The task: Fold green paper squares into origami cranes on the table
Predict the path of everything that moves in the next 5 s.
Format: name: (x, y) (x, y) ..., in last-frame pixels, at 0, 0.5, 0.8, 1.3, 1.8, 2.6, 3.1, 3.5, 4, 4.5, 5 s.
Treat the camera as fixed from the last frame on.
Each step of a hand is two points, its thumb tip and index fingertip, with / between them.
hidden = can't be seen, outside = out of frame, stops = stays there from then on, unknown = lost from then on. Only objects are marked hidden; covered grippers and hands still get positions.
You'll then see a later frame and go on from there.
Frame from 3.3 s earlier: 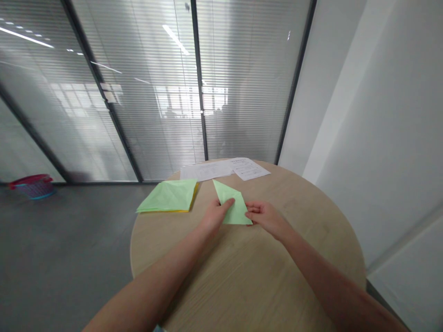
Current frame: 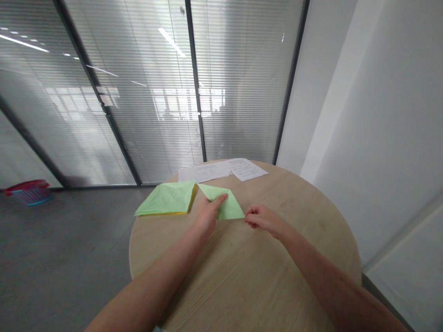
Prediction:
partly folded green origami paper: (224, 202) (235, 211) (238, 213) (238, 212) (238, 210) (246, 208) (245, 210) (243, 208) (243, 207) stops
left hand: (229, 195)/(225, 192) (239, 206)/(238, 206) (242, 208)/(241, 208) (242, 211)/(241, 205) (238, 208)/(237, 206) (238, 211)/(241, 209) (237, 209)/(239, 213) (236, 205)/(236, 194) (236, 205)/(236, 195) (237, 204)/(236, 210) (235, 203)/(234, 212)
right hand: (247, 221)/(247, 221) (245, 207)/(244, 206) (245, 207)/(246, 210) (243, 206)/(240, 206) (241, 211)/(243, 209) (248, 204)/(248, 201) (243, 210)/(244, 203) (242, 210)/(240, 203) (241, 209)/(239, 207) stops

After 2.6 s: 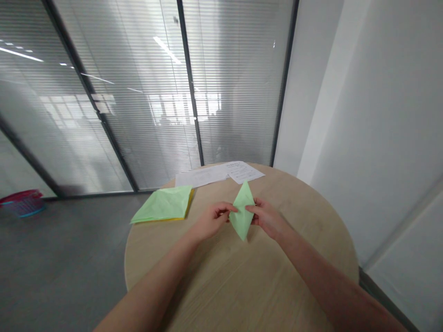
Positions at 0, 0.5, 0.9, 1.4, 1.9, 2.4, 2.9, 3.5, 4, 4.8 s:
partly folded green origami paper: (243, 211) (241, 213) (239, 211) (240, 210) (241, 209) (241, 208) (246, 203) (254, 197) stops
left hand: (234, 214)/(238, 213) (234, 213)/(236, 216) (233, 208)/(233, 197) (233, 208)/(233, 198) (233, 207)/(233, 213) (232, 207)/(231, 216) (239, 210)/(238, 219) (241, 221)/(239, 226) (240, 209)/(240, 212) (239, 216)/(239, 215)
right hand: (244, 207)/(245, 203) (240, 213)/(241, 207) (239, 213)/(237, 206) (237, 212)/(235, 210) (239, 209)/(238, 209) (237, 209)/(238, 212) (242, 205)/(244, 209) (250, 197)/(251, 202) (246, 200)/(247, 206) (246, 200)/(246, 206)

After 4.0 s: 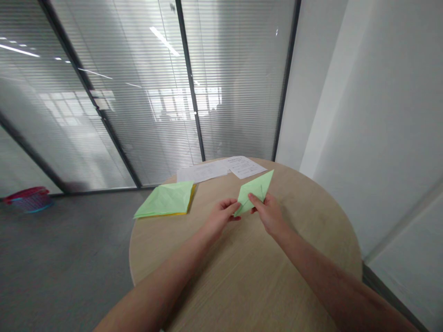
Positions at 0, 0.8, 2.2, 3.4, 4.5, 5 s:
partly folded green origami paper: (253, 193) (253, 193) (261, 190) (244, 204) (252, 199) (245, 208)
left hand: (242, 204)/(242, 207) (240, 211)/(241, 210) (233, 203)/(233, 203) (236, 206)/(229, 210) (235, 201)/(236, 200) (235, 203)/(233, 200)
right hand: (248, 195)/(249, 201) (247, 195)/(248, 201) (258, 189)/(257, 190) (239, 204)/(238, 207) (247, 197)/(246, 200) (238, 207)/(240, 211)

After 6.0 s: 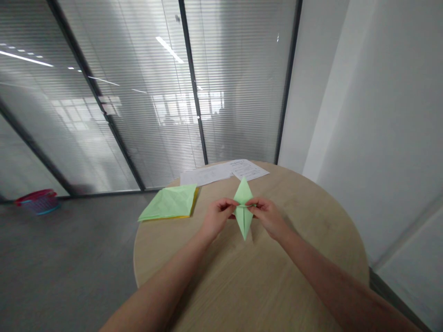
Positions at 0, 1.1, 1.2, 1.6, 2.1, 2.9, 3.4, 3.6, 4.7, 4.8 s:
left hand: (237, 206)/(237, 207) (236, 208)/(237, 204) (235, 208)/(236, 205) (233, 203)/(236, 202) (239, 204)/(236, 201) (238, 204)/(234, 212) (237, 205)/(237, 213) (233, 206)/(232, 215) (238, 212)/(237, 218) (236, 213)/(235, 219)

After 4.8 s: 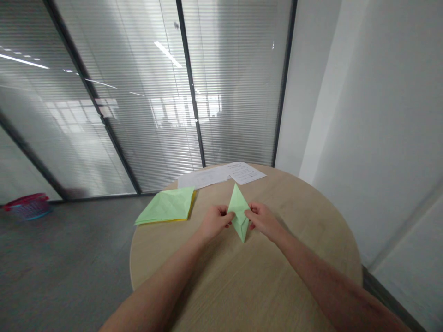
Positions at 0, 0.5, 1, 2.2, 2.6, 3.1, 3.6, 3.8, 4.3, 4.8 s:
left hand: (234, 215)/(232, 221) (231, 217)/(230, 222) (227, 217)/(228, 222) (234, 209)/(233, 215) (235, 210)/(234, 216) (230, 203)/(228, 201) (233, 207)/(232, 203) (232, 206)/(229, 208) (237, 208)/(234, 218) (234, 217)/(238, 205)
right hand: (245, 213)/(243, 215) (242, 215)/(240, 217) (246, 217)/(240, 219) (246, 213)/(244, 193) (244, 212)/(241, 194) (244, 211)/(243, 195) (244, 205)/(243, 201) (244, 204)/(246, 203) (250, 205)/(244, 205) (242, 213)/(241, 204)

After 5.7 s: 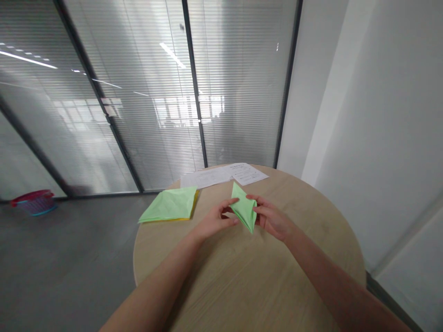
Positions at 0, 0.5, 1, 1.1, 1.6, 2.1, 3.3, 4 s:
left hand: (239, 221)/(240, 201) (234, 222)/(239, 199) (229, 218)/(241, 201) (229, 217)/(240, 200) (233, 209)/(239, 200) (236, 212)/(243, 202) (235, 203)/(235, 206) (231, 203)/(229, 192)
right hand: (252, 208)/(248, 199) (252, 210)/(250, 198) (250, 213)/(251, 199) (251, 213)/(251, 199) (249, 213)/(247, 201) (246, 210)/(247, 207) (243, 214)/(250, 191) unknown

